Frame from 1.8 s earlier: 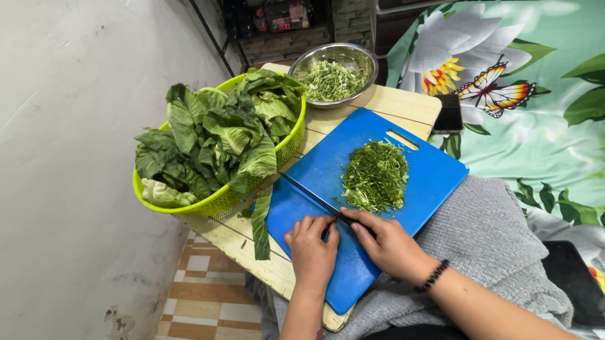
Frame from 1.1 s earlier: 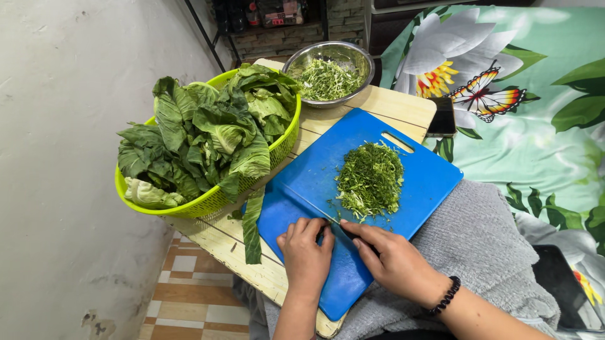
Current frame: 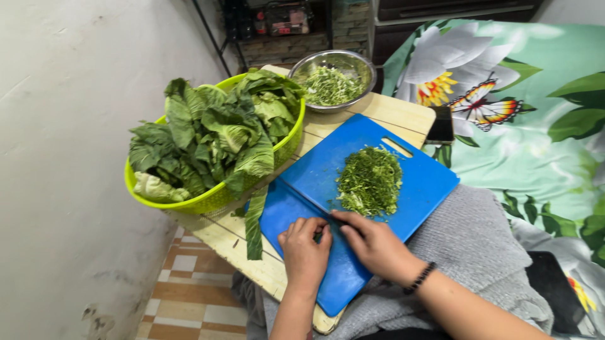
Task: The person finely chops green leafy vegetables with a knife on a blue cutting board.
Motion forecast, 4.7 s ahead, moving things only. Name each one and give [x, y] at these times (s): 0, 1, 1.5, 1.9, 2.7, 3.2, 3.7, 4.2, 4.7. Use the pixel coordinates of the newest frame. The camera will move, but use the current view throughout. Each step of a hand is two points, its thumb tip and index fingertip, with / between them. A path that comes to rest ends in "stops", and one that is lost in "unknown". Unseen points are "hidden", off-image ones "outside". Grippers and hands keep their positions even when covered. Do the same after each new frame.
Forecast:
black-handled kitchen knife: [319, 207] [323, 217] [325, 206] [320, 216] [394, 252] [355, 235] [358, 242] [355, 237] [332, 220]
right hand: [344, 230]/[334, 213] [356, 244]/[344, 224] [352, 229]/[342, 211] [350, 242]/[339, 223] [450, 285]/[423, 260] [390, 261]/[367, 236] [404, 280]/[384, 258] [397, 272]/[378, 249] [365, 248]/[349, 227]

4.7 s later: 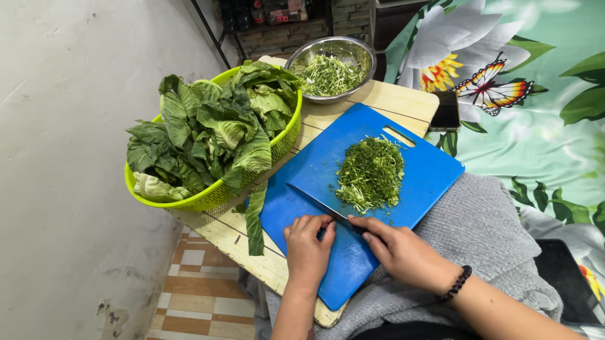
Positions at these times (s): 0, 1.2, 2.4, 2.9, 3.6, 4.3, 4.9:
black-handled kitchen knife: [334, 212] [322, 211] [344, 214] [364, 175] [357, 190] stops
long green leaf strip: [253, 219] [253, 219] [253, 219] [279, 209] [304, 234] [324, 199] [323, 233]
left hand: [333, 225]/[330, 221] [335, 230]/[332, 232] [283, 208]/[282, 194] [284, 215]/[275, 200] [238, 213]/[235, 209] [324, 198]/[321, 197] [327, 190]/[321, 187]
right hand: [367, 240]/[350, 218] [356, 243]/[342, 219] [375, 242]/[361, 221] [391, 218]/[384, 193] [386, 228]/[378, 207] stops

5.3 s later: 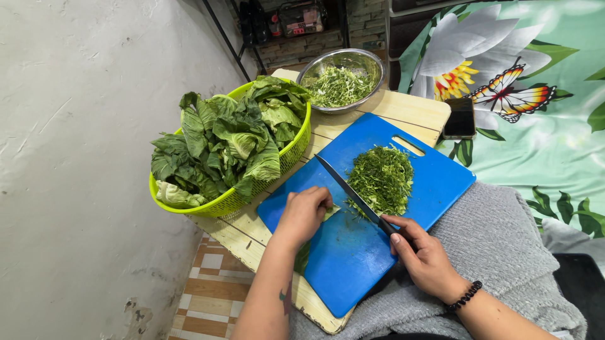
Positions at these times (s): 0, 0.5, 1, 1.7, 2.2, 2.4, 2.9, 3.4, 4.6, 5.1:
black-handled kitchen knife: [363, 204] [362, 203] [361, 207] [356, 209] [354, 210] [353, 211] [354, 213] [356, 227] [343, 222] [346, 222]
long green leaf strip: [310, 240] [323, 246] [334, 225] [329, 221] [334, 218] [331, 215] [331, 213] [329, 219] stops
left hand: [322, 209]/[327, 204] [330, 210]/[338, 205] [332, 217]/[326, 210] [343, 221]/[338, 212] [333, 222]/[332, 215] [331, 218]/[327, 210] [326, 214]/[328, 212] [329, 222]/[329, 216] stops
right hand: [394, 240]/[385, 219] [393, 239]/[384, 218] [392, 240]/[383, 219] [387, 241]/[378, 221] [386, 243]/[377, 223] [386, 242]/[376, 223] [384, 243]/[376, 222] [389, 265]/[368, 235] [375, 258]/[356, 230] [377, 249]/[364, 226]

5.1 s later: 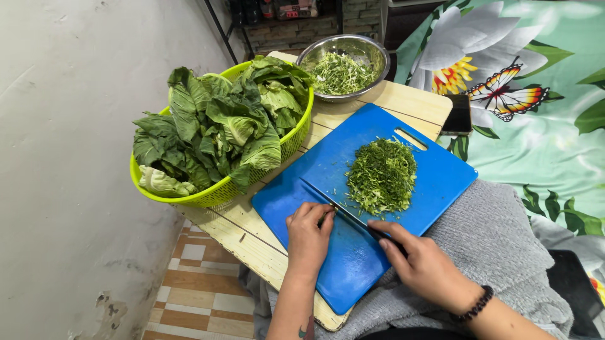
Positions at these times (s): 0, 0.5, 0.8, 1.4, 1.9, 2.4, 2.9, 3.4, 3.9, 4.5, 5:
black-handled kitchen knife: [352, 216] [336, 209] [349, 214] [332, 201] [349, 220] [345, 200] [353, 224] [340, 210] [351, 223] [346, 214] [330, 212]
long green leaf strip: [328, 213] [323, 219] [324, 215] [320, 218] [322, 219] [324, 215] [319, 223] [322, 221] [319, 223] stops
right hand: [383, 246]/[371, 221] [363, 235]/[354, 216] [381, 242]/[368, 220] [359, 228]/[350, 208] [378, 249]/[366, 228] [372, 221]/[361, 204] [384, 260]/[372, 240] [370, 239]/[358, 217] [383, 255]/[370, 236] [376, 242]/[365, 221] [357, 242]/[349, 226]

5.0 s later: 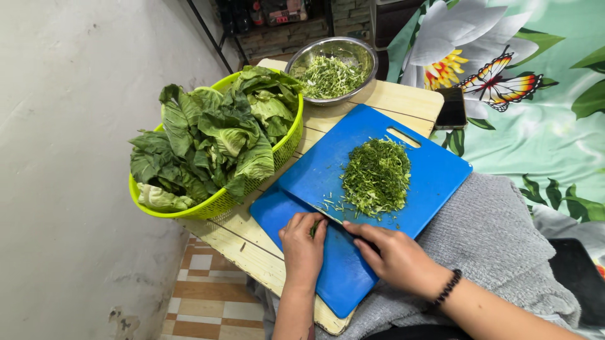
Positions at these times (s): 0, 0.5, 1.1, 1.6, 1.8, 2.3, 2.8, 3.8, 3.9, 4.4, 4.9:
black-handled kitchen knife: [327, 215] [345, 221] [325, 212] [342, 225] [341, 226] [341, 215] [339, 224] [342, 229] [341, 229] [338, 231] [326, 221]
left hand: [325, 221]/[323, 218] [324, 222]/[322, 217] [324, 223]/[322, 219] [324, 223]/[322, 220] [324, 223]/[321, 221] [325, 222]/[322, 220] [323, 222]/[321, 218] [314, 232]/[317, 224] [315, 232]/[320, 224] stops
right hand: [354, 244]/[347, 229] [373, 251]/[363, 230] [352, 242]/[340, 222] [372, 257]/[359, 235] [372, 260]/[356, 234] [367, 236]/[357, 217] [369, 254]/[352, 230] [371, 257]/[359, 236] [371, 259]/[358, 238] [372, 269]/[351, 238] [353, 247]/[339, 226]

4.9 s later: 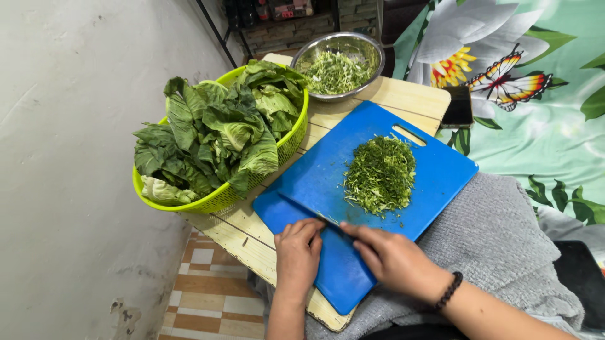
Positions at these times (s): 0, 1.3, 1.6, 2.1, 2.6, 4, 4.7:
black-handled kitchen knife: [326, 219] [347, 227] [342, 221] [346, 225] [329, 212] [342, 215] [332, 209]
long green leaf strip: hidden [330, 265] [330, 266] [331, 265] [330, 263] [329, 251] [329, 249]
left hand: [318, 234]/[322, 225] [330, 229]/[330, 221] stops
right hand: [353, 245]/[340, 224] [383, 268]/[360, 237] [372, 253]/[358, 231] [376, 257]/[363, 235] [356, 237]/[345, 216] [370, 244]/[360, 222] [362, 234]/[350, 215]

